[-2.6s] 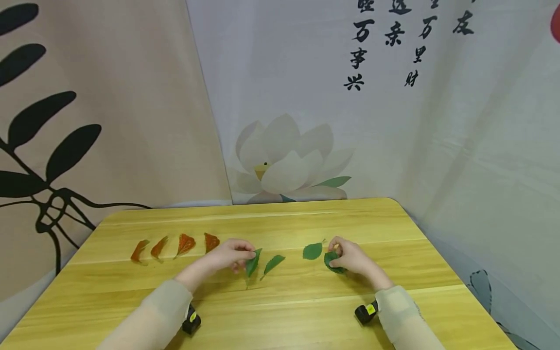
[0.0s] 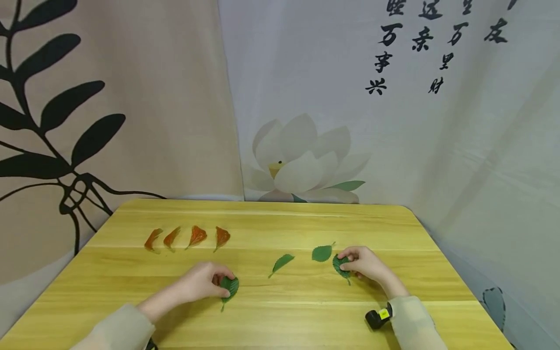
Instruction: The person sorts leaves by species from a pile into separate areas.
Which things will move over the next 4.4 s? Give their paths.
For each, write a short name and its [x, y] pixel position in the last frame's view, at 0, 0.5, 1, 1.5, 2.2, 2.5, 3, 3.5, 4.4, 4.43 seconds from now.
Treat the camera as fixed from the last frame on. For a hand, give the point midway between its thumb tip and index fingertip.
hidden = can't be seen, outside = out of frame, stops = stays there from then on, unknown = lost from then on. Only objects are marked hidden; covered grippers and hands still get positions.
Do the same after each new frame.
green leaf: [341, 265] [342, 265] [340, 266] [327, 268] [279, 278] [269, 282] [262, 287] [254, 288] stops
left hand: [229, 286] [226, 285] [227, 284] [227, 284] [227, 284] [228, 284] [228, 284] [228, 284] [232, 269] [233, 267]
right hand: [333, 262] [333, 261] [333, 261] [320, 262] [272, 274] [263, 278] [256, 288] [248, 288] [261, 271] [264, 269]

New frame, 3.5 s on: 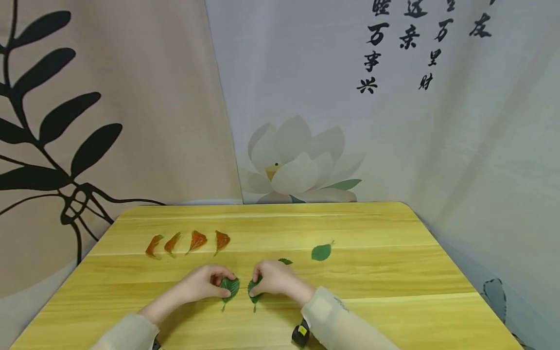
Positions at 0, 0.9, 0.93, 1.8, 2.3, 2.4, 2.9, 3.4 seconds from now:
green leaf: [285, 262] [285, 262] [285, 262] [285, 262] [289, 262] [289, 259] [289, 250] [289, 250]
green leaf: [321, 252] [321, 252] [321, 252] [321, 252] [318, 248] [318, 248] [325, 235] [330, 245]
left hand: [228, 286] [232, 270] [233, 268] [273, 256] [277, 262] [277, 260] [277, 253] [279, 249]
right hand: [248, 289] [261, 272] [264, 269] [313, 256] [317, 251] [319, 250] [321, 234] [325, 240]

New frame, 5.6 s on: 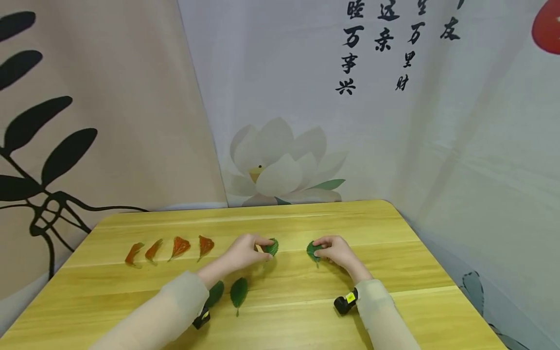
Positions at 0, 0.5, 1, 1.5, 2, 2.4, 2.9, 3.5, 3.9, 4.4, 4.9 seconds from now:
green leaf: [270, 247] [268, 261] [263, 278] [265, 283] [266, 281] [265, 280] [264, 280] [261, 282] stops
left hand: [269, 250] [265, 265] [261, 278] [263, 287] [264, 285] [262, 284] [262, 284] [260, 287] stops

